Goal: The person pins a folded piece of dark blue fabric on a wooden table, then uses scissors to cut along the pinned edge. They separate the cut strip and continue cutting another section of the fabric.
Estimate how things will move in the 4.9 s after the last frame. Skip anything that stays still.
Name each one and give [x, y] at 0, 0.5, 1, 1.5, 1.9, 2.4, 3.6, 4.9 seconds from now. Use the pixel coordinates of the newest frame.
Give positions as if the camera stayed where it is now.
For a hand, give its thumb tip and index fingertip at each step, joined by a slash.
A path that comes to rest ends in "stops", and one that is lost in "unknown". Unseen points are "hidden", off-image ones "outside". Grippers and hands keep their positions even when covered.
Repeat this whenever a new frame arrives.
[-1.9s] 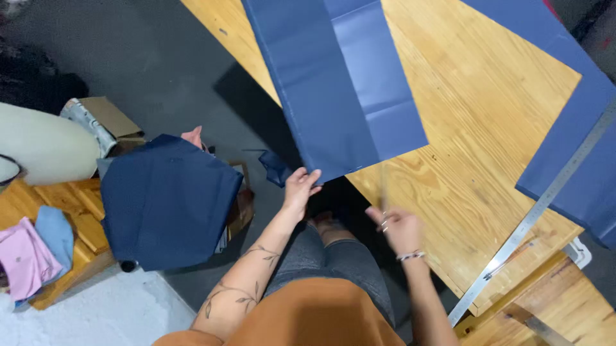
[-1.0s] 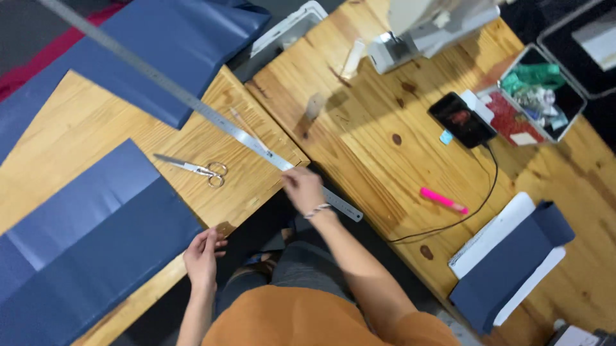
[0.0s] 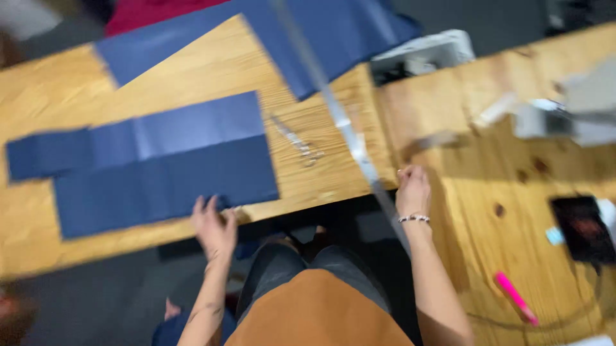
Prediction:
left hand: [227, 211]/[214, 198] [236, 199]/[231, 183] [232, 205]/[234, 187] [251, 223]/[249, 190] [259, 221]/[252, 188] [257, 222]/[252, 189] [239, 203]/[229, 185] [227, 199]/[225, 187]
right hand: [403, 172]/[404, 176] [227, 157]/[227, 156] [249, 155]/[254, 154] [268, 180]/[271, 178] [261, 179]/[261, 178] [258, 183]/[257, 180] [256, 182]/[255, 180] [242, 156]/[248, 153]

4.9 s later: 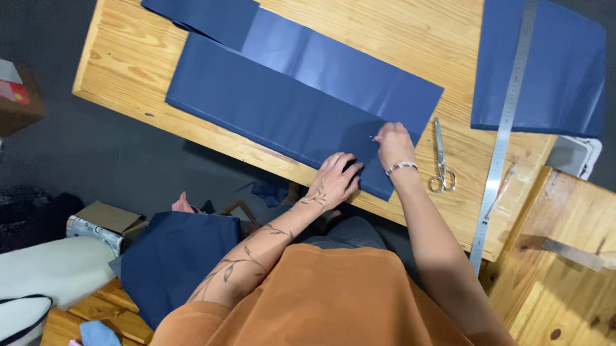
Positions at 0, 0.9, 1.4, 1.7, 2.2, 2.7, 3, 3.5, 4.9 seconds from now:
left hand: [358, 178]/[361, 165] [245, 106]/[221, 82] [237, 110]/[189, 72] [212, 106]/[183, 81] [209, 108]/[174, 79] [207, 106]/[172, 78] [208, 104]/[170, 77] [209, 109]/[172, 80] [229, 107]/[202, 75]
right hand: [375, 137]/[382, 138] [377, 162]/[379, 159] [379, 163]/[381, 163] [373, 153]/[377, 151] [201, 92]/[201, 89] [204, 93]/[203, 90] [202, 90]/[203, 89] [195, 87]/[197, 87] [369, 147]/[377, 140]

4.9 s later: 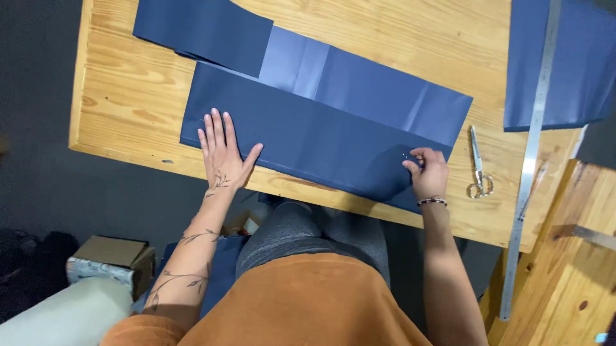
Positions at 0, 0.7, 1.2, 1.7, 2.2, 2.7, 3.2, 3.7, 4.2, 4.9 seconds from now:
left hand: [262, 145]/[227, 114] [270, 139]/[232, 116] [284, 153]/[224, 116] [289, 159]/[222, 117] [288, 159]/[271, 153] [285, 157]/[272, 152] [289, 162]/[277, 150] [288, 165]/[277, 152] [292, 166]/[279, 149] [364, 202]/[360, 160]
right hand: [405, 161]/[413, 153] [432, 163]/[431, 166] [427, 179]/[429, 179] [337, 162]/[342, 161] [297, 155]/[298, 151] [296, 153]/[298, 151] [295, 151]/[295, 150] [293, 151]/[293, 151] [301, 150]/[313, 141] [400, 152]/[407, 154]

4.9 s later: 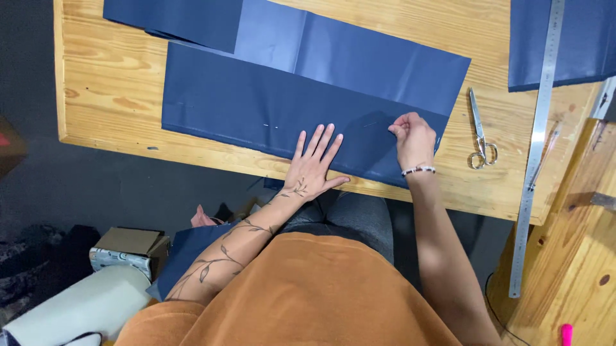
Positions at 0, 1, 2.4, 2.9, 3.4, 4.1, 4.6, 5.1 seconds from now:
folded dark blue fabric: [308, 88] [308, 88] [308, 88] [308, 88] [308, 88] [308, 88] [308, 88] [260, 89]
left hand: [351, 179]/[343, 135] [339, 176]/[324, 142] [337, 180]/[333, 147] [338, 155]/[334, 138] [339, 146]/[336, 105] [332, 153]/[327, 106] [307, 148]/[302, 100] [288, 149]/[286, 99]
right hand: [390, 125]/[397, 126] [345, 151]/[345, 148] [342, 147]/[352, 135] [367, 143]/[370, 141] [400, 147]/[406, 141] [434, 122]/[441, 119] [471, 143]/[482, 138] [478, 161]/[490, 149]

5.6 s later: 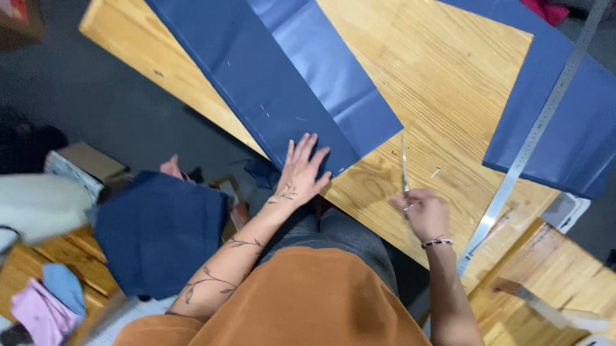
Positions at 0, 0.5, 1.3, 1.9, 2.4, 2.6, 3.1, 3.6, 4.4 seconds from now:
folded dark blue fabric: [284, 67] [305, 97] [315, 103] stops
metal scissors: [405, 183] [389, 198] [387, 189] [388, 189] [386, 189] [387, 189] [386, 189] [385, 186] [383, 185]
left hand: [328, 175]/[328, 150] [344, 148]/[334, 119] stops
right hand: [387, 199]/[400, 202] [386, 216]/[400, 227] [384, 209]/[402, 218] [383, 208]/[407, 214] stops

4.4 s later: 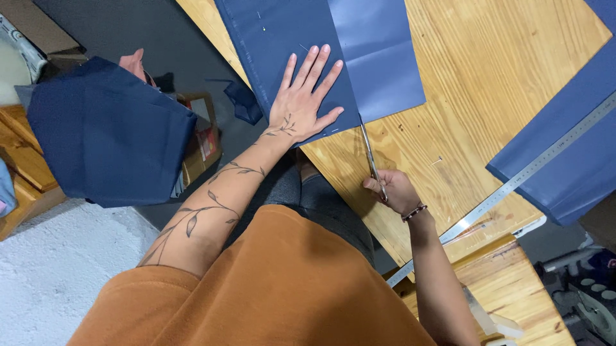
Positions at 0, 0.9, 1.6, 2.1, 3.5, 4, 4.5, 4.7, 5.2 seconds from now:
folded dark blue fabric: [324, 34] [330, 23] outside outside outside outside outside outside outside
metal scissors: [372, 161] [374, 161] [384, 181] [406, 162] outside [461, 180] [425, 134] [427, 84] outside
left hand: [344, 107]/[343, 61] [342, 103]/[343, 59] [340, 113]/[398, 93] [389, 108]/[443, 60] outside outside outside outside outside
right hand: [361, 181]/[382, 194] [363, 182]/[385, 194] [368, 201]/[381, 213] [381, 158]/[385, 167] outside [427, 174]/[439, 185] [410, 125]/[420, 145] [388, 99]/[429, 114] [544, 23]/[562, 13]

